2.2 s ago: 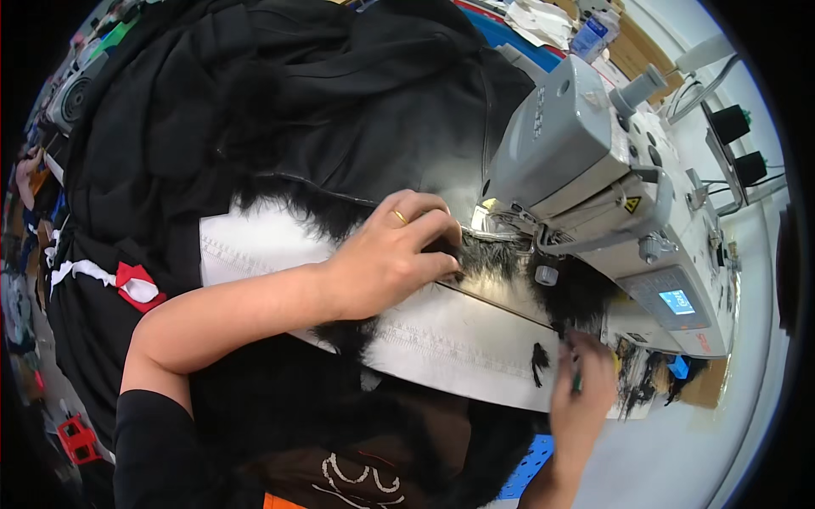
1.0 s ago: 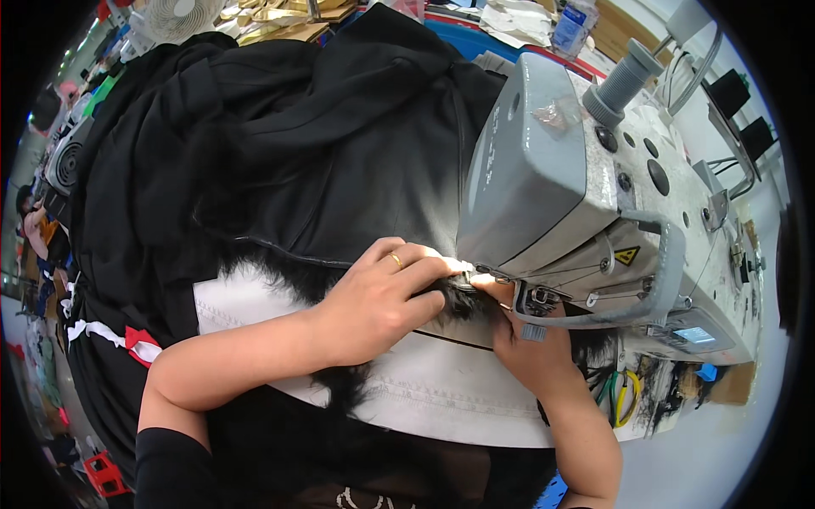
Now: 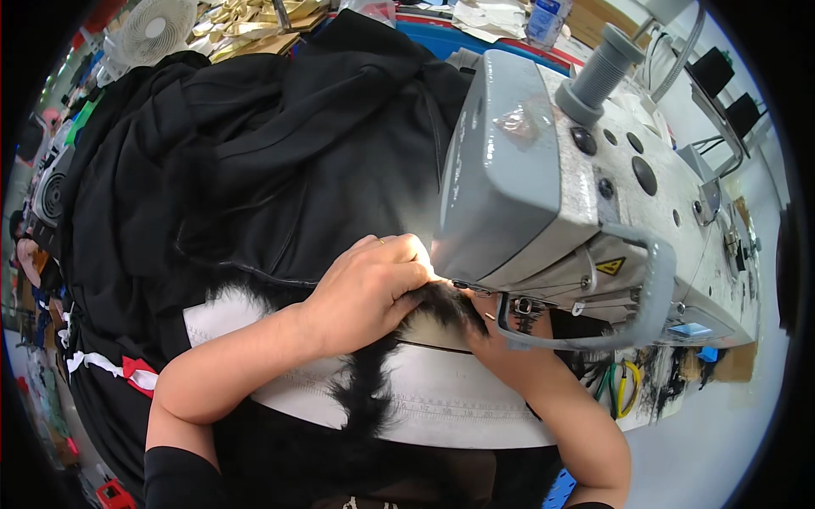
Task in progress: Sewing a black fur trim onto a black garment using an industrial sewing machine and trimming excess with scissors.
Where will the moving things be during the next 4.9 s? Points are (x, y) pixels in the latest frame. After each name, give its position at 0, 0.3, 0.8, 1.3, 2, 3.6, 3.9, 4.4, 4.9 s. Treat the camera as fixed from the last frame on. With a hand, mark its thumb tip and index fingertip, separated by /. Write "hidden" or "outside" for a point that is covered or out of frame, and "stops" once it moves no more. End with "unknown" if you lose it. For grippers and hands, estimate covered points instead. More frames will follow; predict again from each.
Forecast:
black fur trim: (442, 305) (441, 306) (444, 304) (444, 300) (443, 294) (442, 326) (442, 326) (444, 320) (448, 310)
left hand: (414, 299)/(426, 285) (415, 300)/(427, 283) (410, 300)/(427, 283) (409, 294)/(425, 276) (410, 285)/(423, 273) (416, 329)/(420, 303) (411, 330)/(423, 303) (405, 323)/(420, 298) (408, 315)/(413, 299)
right hand: (467, 318)/(463, 294) (475, 326)/(463, 292) (483, 319)/(470, 288) (490, 316)/(473, 284) (497, 308)/(481, 281) (484, 324)/(458, 303) (486, 323)/(461, 300) (487, 325)/(461, 302) (482, 307)/(464, 288)

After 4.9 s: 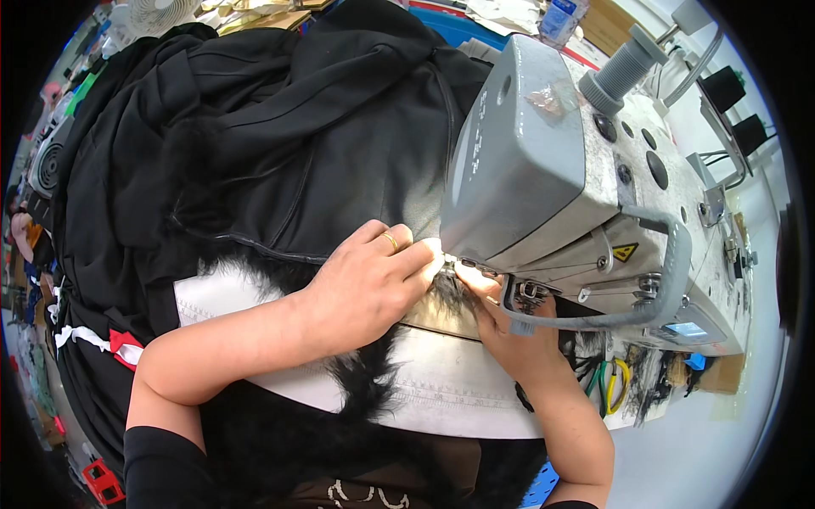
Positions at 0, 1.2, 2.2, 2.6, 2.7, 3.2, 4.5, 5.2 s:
black garment: (350, 172) (350, 172) (359, 176) (366, 164) (365, 163) (377, 162) (363, 171) (364, 170)
black fur trim: (443, 295) (438, 304) (444, 304) (457, 296) (458, 295) (471, 301) (430, 309) (437, 306)
left hand: (403, 297)/(409, 282) (387, 288)/(408, 271) (380, 303)/(401, 274) (398, 287)/(405, 273) (401, 285)/(406, 273) (404, 291)/(407, 279) (372, 297)/(400, 267) (371, 301)/(406, 268)
right hand: (477, 295)/(460, 274) (491, 310)/(468, 282) (506, 319)/(477, 291) (522, 308)/(490, 273) (526, 311)/(500, 275) (529, 329)/(539, 283) (497, 315)/(462, 284) (513, 319)/(484, 281)

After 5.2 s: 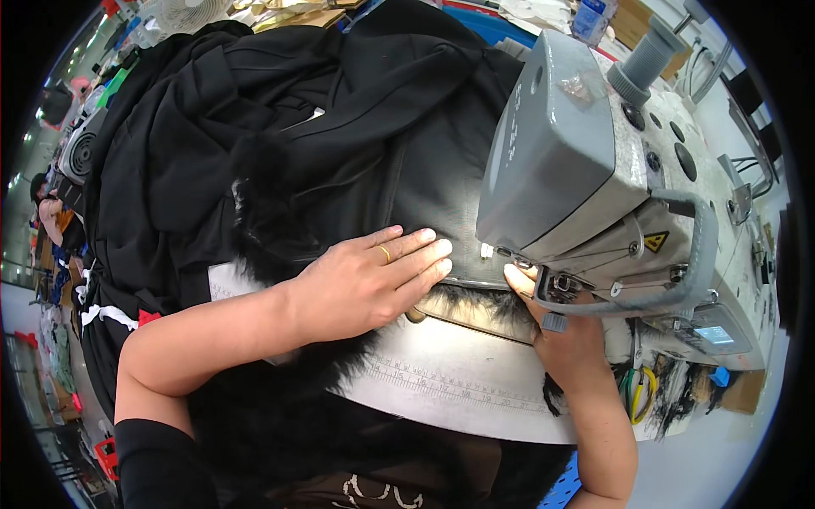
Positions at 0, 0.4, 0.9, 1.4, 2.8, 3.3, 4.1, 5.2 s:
black garment: (401, 165) (417, 146) (427, 143) (423, 139) (438, 142) (434, 140) (424, 151) (416, 143)
black fur trim: (469, 303) (485, 291) (497, 284) (494, 286) (493, 286) (493, 281) (474, 305) (477, 298)
left hand: (404, 294)/(440, 262) (423, 285)/(454, 260) (428, 279)/(450, 256) (433, 280)/(444, 263) (428, 282)/(453, 262) (431, 275)/(449, 259) (426, 291)/(448, 269) (422, 277)/(449, 260)
right hand: (544, 321)/(517, 280) (549, 317)/(532, 273) (561, 317)/(558, 291) (548, 311)/(532, 276) (565, 316)/(571, 309) (572, 309)/(577, 283) (535, 314)/(513, 282) (541, 306)/(537, 300)

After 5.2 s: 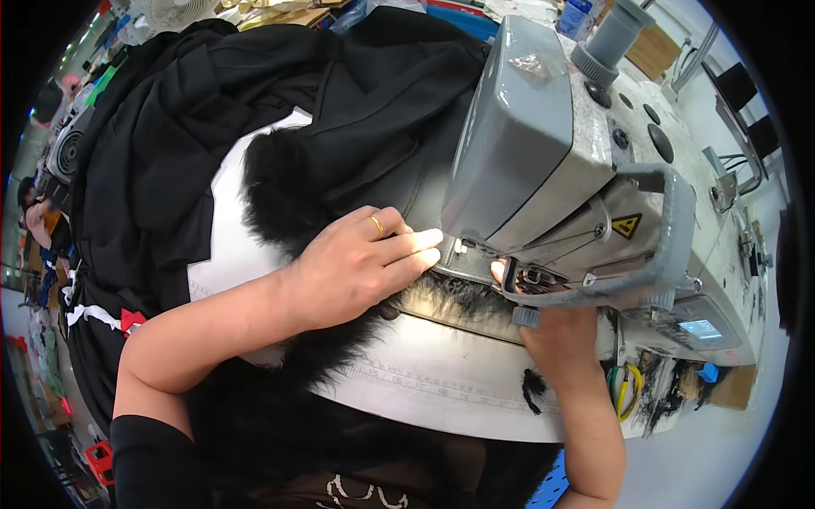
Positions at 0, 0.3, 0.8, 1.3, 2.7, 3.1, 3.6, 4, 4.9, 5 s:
black garment: (395, 140) (395, 141) (403, 136) (410, 137) (397, 133) (399, 140) (400, 135) (400, 133) (405, 124) (407, 124)
black fur trim: (456, 295) (459, 294) (464, 294) (477, 296) (457, 307) (449, 313) (466, 301) (480, 298) stops
left hand: (399, 275)/(427, 257) (400, 271)/(424, 254) (417, 277)/(438, 259) (420, 280)/(424, 268) (400, 294)/(423, 267) (389, 304)/(419, 276) (402, 295)/(434, 268) (404, 296)/(440, 262) (410, 276)/(430, 258) (409, 280)/(430, 260)
right hand: (522, 304)/(518, 297) (521, 301)/(519, 296) (542, 297)/(525, 270) (550, 308)/(555, 306) (519, 322)/(499, 285) (515, 318)/(481, 288) (527, 310)/(514, 293) (541, 317)/(544, 308) (535, 311)/(508, 275) (529, 308)/(503, 270)

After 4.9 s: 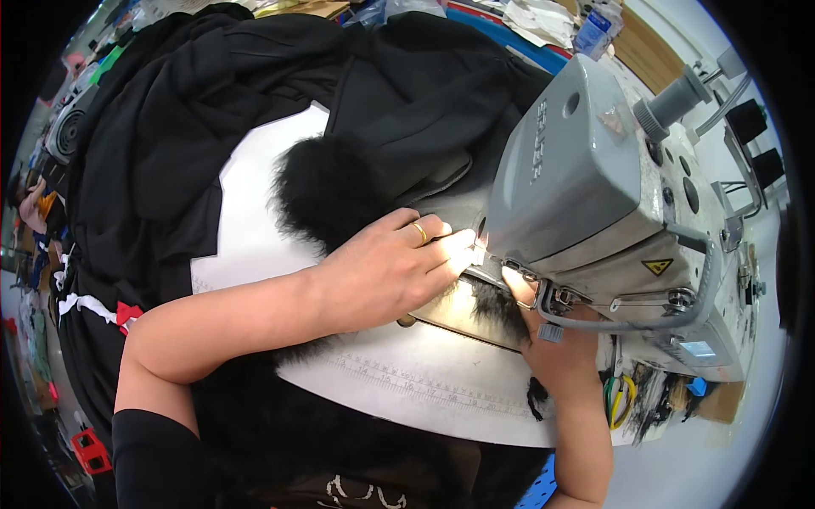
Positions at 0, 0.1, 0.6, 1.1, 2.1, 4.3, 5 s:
black garment: (427, 127) (429, 127) (413, 137) (416, 133) (416, 130) (425, 124) (419, 122)
black fur trim: (490, 303) (488, 306) (455, 323) (454, 320) (462, 323) (476, 301) (473, 312)
left hand: (424, 282)/(445, 265) (423, 286)/(445, 267) (398, 309)/(425, 283) (393, 304)/(414, 271) (407, 320)/(430, 289) (417, 281)/(452, 263) (420, 290)/(435, 271)
right hand: (539, 321)/(517, 285) (534, 318)/(513, 280) (516, 327)/(484, 300) (519, 336)/(490, 299) (518, 332)/(490, 296) (540, 336)/(524, 287) (532, 338)/(507, 284)

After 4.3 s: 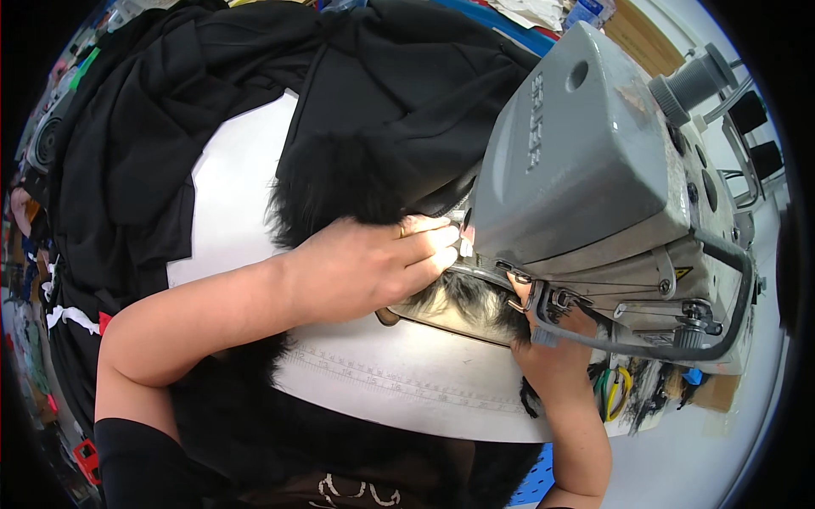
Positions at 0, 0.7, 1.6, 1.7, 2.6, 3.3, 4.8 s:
left hand: (397, 275)/(434, 254) (400, 284)/(416, 263) (390, 299)/(417, 262) (389, 300)/(417, 262) (390, 286)/(424, 253) (391, 288)/(396, 267) (385, 299)/(420, 270)
right hand: (530, 326)/(511, 276) (521, 328)/(493, 274) (515, 319)/(490, 276) (515, 320)/(488, 274) (530, 319)/(510, 271) (534, 316)/(511, 270) (533, 315)/(505, 274)

